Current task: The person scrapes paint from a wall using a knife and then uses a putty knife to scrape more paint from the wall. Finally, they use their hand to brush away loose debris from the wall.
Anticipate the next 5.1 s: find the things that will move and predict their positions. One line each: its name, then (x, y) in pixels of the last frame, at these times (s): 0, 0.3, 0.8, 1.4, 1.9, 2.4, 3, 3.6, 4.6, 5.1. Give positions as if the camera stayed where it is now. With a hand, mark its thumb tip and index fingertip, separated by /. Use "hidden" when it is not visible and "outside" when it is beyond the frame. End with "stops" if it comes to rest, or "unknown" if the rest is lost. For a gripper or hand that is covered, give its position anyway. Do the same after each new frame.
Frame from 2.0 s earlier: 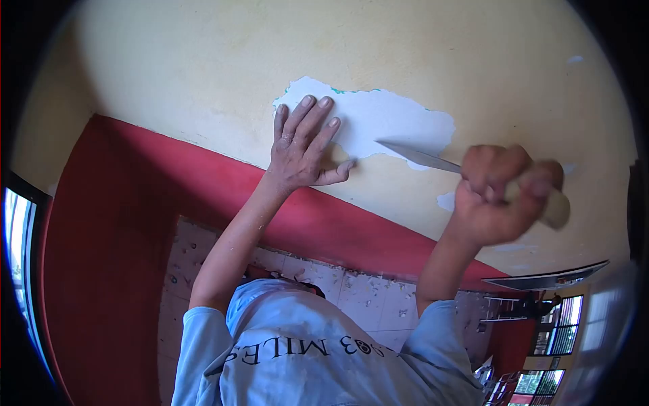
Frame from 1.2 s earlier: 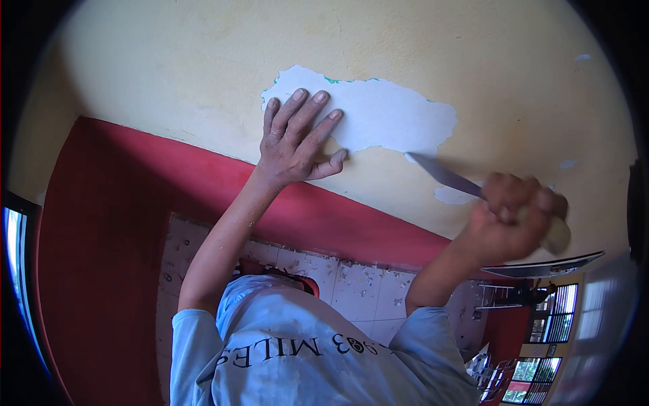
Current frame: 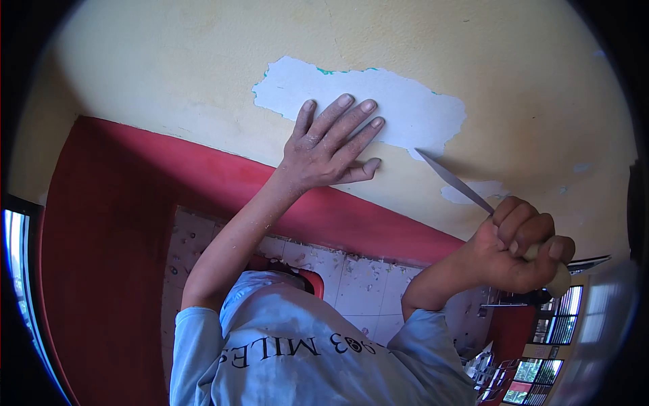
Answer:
putty knife with pale wooden handle: (487, 207) (481, 206) (480, 209) (479, 213) (464, 202) (465, 205) (450, 198) (444, 193) (428, 191) (468, 200)
left hand: (376, 162)/(378, 122) (375, 161)/(371, 121) (374, 162)/(372, 124) (373, 161)/(371, 124) (374, 163)/(373, 126) (373, 160)/(374, 125) (371, 160)/(372, 125) (365, 162)/(358, 126) stops
right hand: (546, 239)/(541, 243) (541, 240)/(541, 247) (540, 243)/(535, 245) (541, 265)/(536, 271) (531, 244)/(523, 249) (531, 249)/(522, 257) (521, 230)/(512, 242) (525, 235)/(511, 248) (489, 231)/(487, 247) (529, 251)/(521, 265)

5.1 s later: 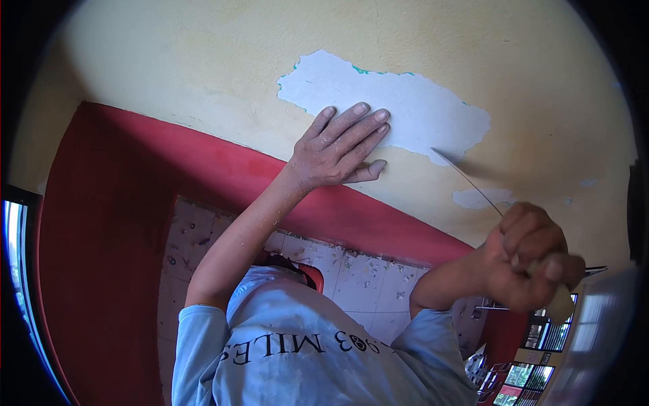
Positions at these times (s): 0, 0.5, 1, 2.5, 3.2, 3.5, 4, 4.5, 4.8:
putty knife with pale wooden handle: (495, 207) (483, 201) (497, 215) (485, 206) (482, 204) (490, 214) (490, 215) (481, 205) (466, 195)
right hand: (547, 258)/(538, 271) (528, 243)/(523, 261) (547, 272)/(538, 279) (538, 241)/(530, 247) (535, 237)/(530, 249) (545, 255)/(535, 268) (537, 248)/(529, 258) (538, 246)/(530, 260) (532, 245)/(524, 256)

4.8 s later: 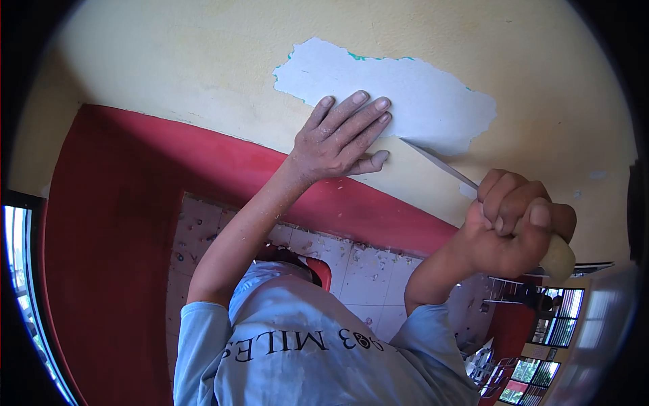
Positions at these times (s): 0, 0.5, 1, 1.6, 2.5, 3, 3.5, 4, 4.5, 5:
putty knife with pale wooden handle: (473, 185) (474, 189) (469, 186) (458, 175) (458, 185) (450, 182) (465, 195) (476, 199) (447, 169) (442, 178)
right hand: (543, 239)/(535, 251) (534, 227)/(532, 247) (531, 235)/(523, 247) (528, 221)/(521, 233) (510, 227)/(508, 235) (507, 228)/(503, 232) (524, 247)/(518, 261) (529, 243)/(526, 253) (484, 211)/(490, 224) (494, 245)/(506, 254)

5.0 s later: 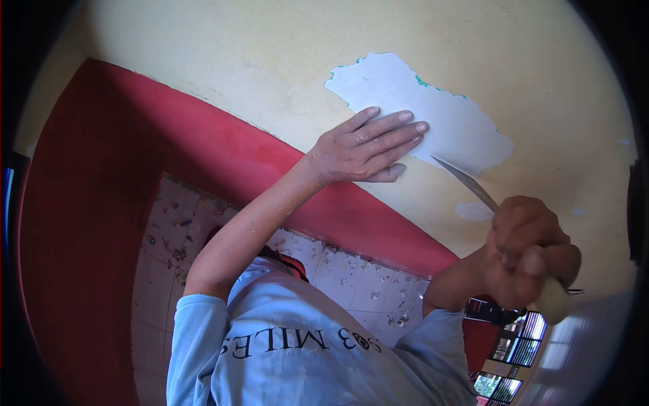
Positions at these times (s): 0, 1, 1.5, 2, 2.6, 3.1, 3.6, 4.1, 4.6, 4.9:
putty knife with pale wooden handle: (490, 203) (485, 208) (475, 204) (495, 217) (500, 222) (495, 214) (510, 228) (498, 215) (508, 225) (494, 211)
right hand: (526, 254)/(525, 262) (512, 208)/(521, 222) (504, 211)/(510, 231) (522, 223)/(525, 249) (534, 237)/(531, 261) (533, 219)/(531, 245) (547, 249)/(541, 268) (544, 238)/(537, 257) (544, 237)/(536, 259) (536, 233)/(531, 259)

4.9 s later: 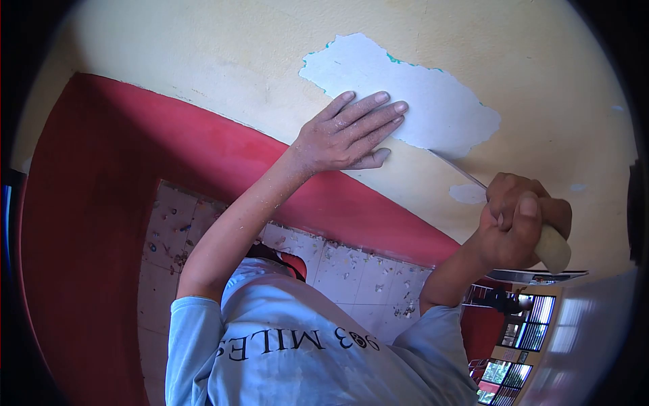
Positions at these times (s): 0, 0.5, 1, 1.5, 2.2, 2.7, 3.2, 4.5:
putty knife with pale wooden handle: (483, 186) (493, 198) (467, 180) (481, 186) (468, 180) (454, 177) (462, 175) (497, 230)
left hand: (387, 147)/(398, 118) (388, 148)/(399, 118) (387, 149)/(398, 118) (388, 147)/(398, 117) (383, 147)/(395, 117) (378, 149)/(391, 117) (370, 154)/(357, 106) (412, 138)/(441, 122)
right hand: (531, 206)/(528, 235) (529, 203)/(527, 226) (513, 169)/(511, 197) (534, 201)/(527, 226) (517, 191)/(514, 216) (509, 194)/(502, 215) (504, 208)/(513, 217) (526, 252)/(529, 258)

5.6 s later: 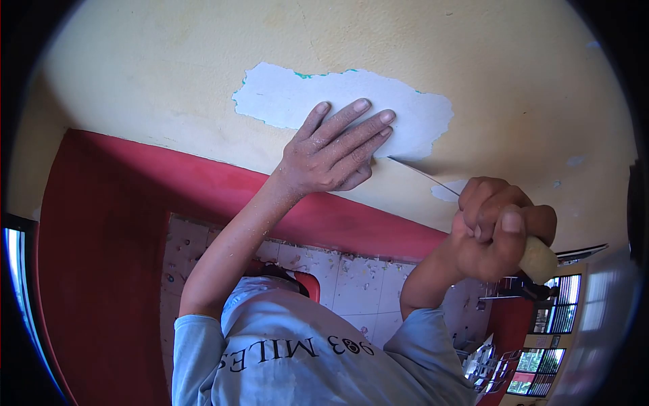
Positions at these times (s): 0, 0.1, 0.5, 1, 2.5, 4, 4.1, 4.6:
putty knife with pale wooden handle: (456, 194) (467, 201) (470, 204) (444, 189) (431, 187) (457, 197) (466, 199) (459, 196)
right hand: (515, 221)/(513, 238) (520, 231)/(520, 247) (515, 225)/(521, 241) (490, 189)/(499, 203) (463, 196)/(481, 222) (512, 232)/(516, 250) (513, 226)/(514, 244) (500, 211)/(511, 224)

